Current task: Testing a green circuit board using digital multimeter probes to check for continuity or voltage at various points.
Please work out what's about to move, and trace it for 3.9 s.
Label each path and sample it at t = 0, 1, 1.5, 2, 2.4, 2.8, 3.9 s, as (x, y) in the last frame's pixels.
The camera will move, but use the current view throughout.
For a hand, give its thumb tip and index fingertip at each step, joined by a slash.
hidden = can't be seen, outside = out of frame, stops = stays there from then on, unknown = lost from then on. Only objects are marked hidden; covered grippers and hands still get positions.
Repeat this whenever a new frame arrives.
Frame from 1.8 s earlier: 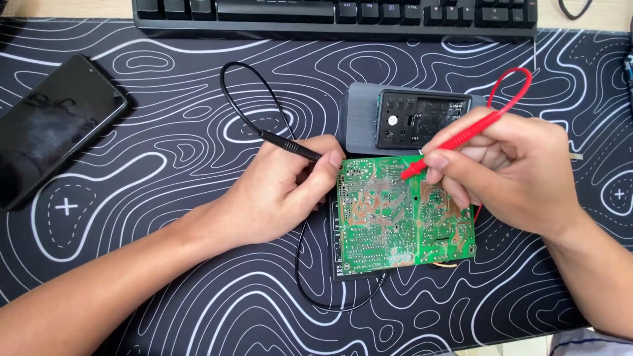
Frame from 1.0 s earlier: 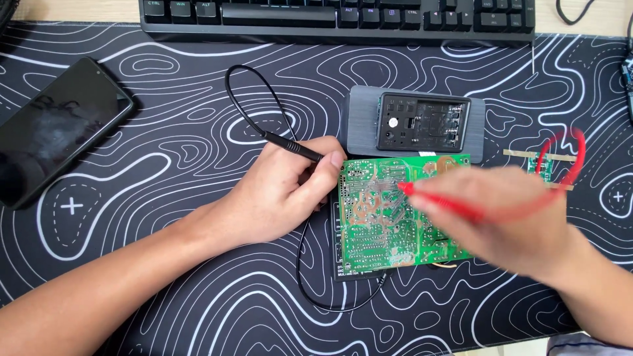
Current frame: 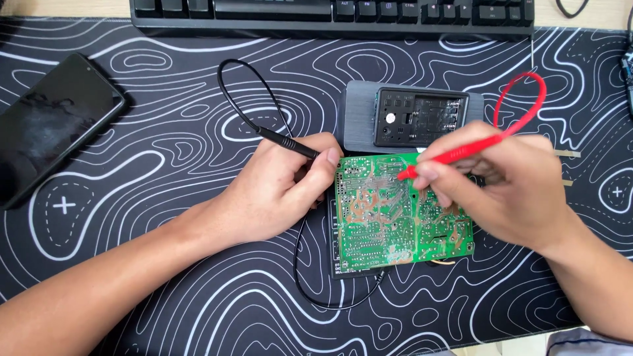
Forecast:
red multimeter probe: (450, 157) (451, 141) (455, 182) (437, 214) (457, 159) (456, 153) (429, 224)
right hand: (423, 171)/(422, 163) (425, 157)/(430, 153) (430, 191)/(427, 180) (411, 209)/(403, 191) (419, 180)/(417, 168) (423, 176)/(422, 172) (412, 213)/(403, 192)

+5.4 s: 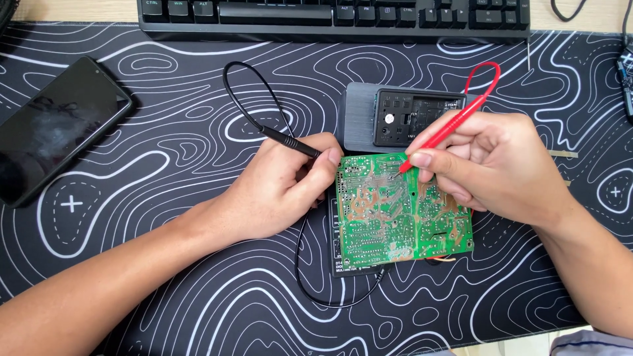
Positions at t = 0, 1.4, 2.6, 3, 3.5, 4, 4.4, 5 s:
red multimeter probe: (442, 133) (459, 199) (453, 221) (454, 223) (452, 220) stops
right hand: (419, 158)/(409, 154) (425, 200)/(412, 189) (423, 201)/(411, 193) (424, 203)/(411, 195) (424, 201)/(410, 193) stops

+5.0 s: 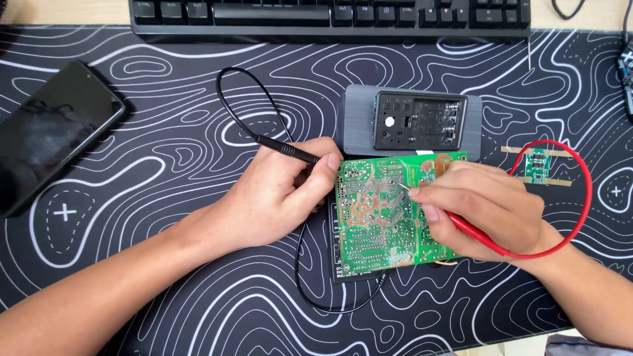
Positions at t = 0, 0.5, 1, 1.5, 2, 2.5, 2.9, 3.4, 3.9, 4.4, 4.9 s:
red multimeter probe: (458, 222) (457, 224) (455, 225) (449, 223) (444, 219) (451, 225) (448, 221) (452, 222) (438, 215) (440, 230) (437, 221)
right hand: (426, 203)/(416, 197) (424, 203)/(412, 199) (424, 206)/(412, 199) (414, 210)/(405, 199) (408, 208)/(397, 199) (417, 210)/(403, 206) (413, 207)/(402, 201) (419, 208)/(406, 205) (403, 200)/(391, 194) (406, 212)/(394, 210) (404, 204)/(393, 202)

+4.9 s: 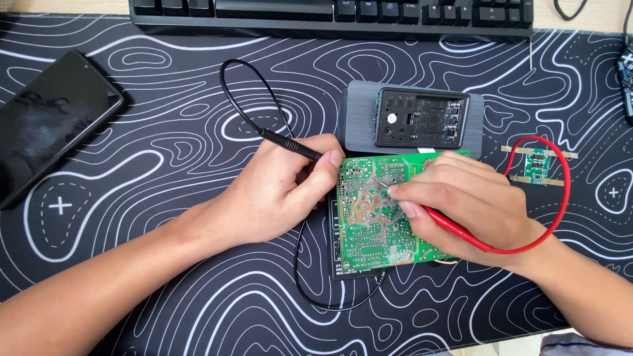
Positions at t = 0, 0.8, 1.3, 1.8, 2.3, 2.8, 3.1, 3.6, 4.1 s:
left hand: (336, 155)/(322, 183) (336, 155)/(317, 183) (336, 155)/(319, 183) (336, 155)/(315, 184) (337, 155)/(316, 183) (336, 156)/(313, 185) stops

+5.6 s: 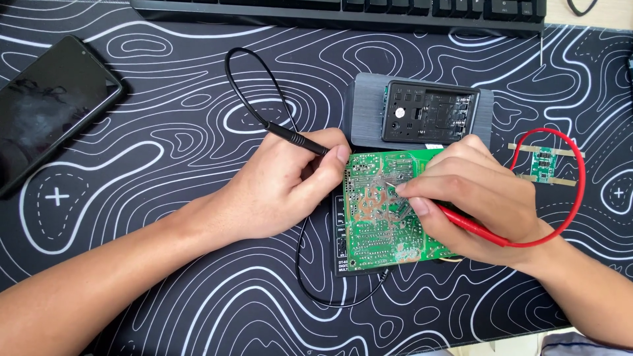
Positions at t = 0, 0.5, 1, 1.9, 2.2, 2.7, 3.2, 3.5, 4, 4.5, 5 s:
red multimeter probe: (452, 216) (455, 220) (454, 220) (442, 213) (442, 214) (442, 213) (449, 206) (446, 200) (445, 202) (447, 196) (444, 205)
right hand: (415, 194)/(401, 196) (417, 197)/(403, 200) (418, 198)/(404, 201) (404, 204)/(391, 193) (404, 204)/(389, 196) (404, 201)/(392, 194) (411, 210)/(418, 198) (418, 200)/(415, 190) (417, 202)/(412, 193) (421, 194)/(416, 181) (419, 201)/(413, 190)

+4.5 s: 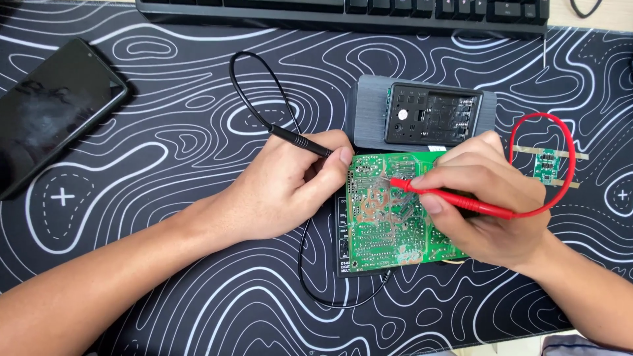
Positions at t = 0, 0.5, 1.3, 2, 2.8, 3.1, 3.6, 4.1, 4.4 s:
red multimeter probe: (450, 199) (447, 208) (443, 212) (448, 204) (445, 212) (448, 202) (452, 196) (450, 205) (446, 207)
right hand: (424, 196)/(419, 183) (422, 203)/(416, 192) (420, 208)/(410, 200) (422, 200)/(416, 190) (422, 208)/(411, 200) (421, 199)/(416, 188) (426, 189)/(421, 183) (423, 202)/(415, 188) (424, 209)/(417, 194)

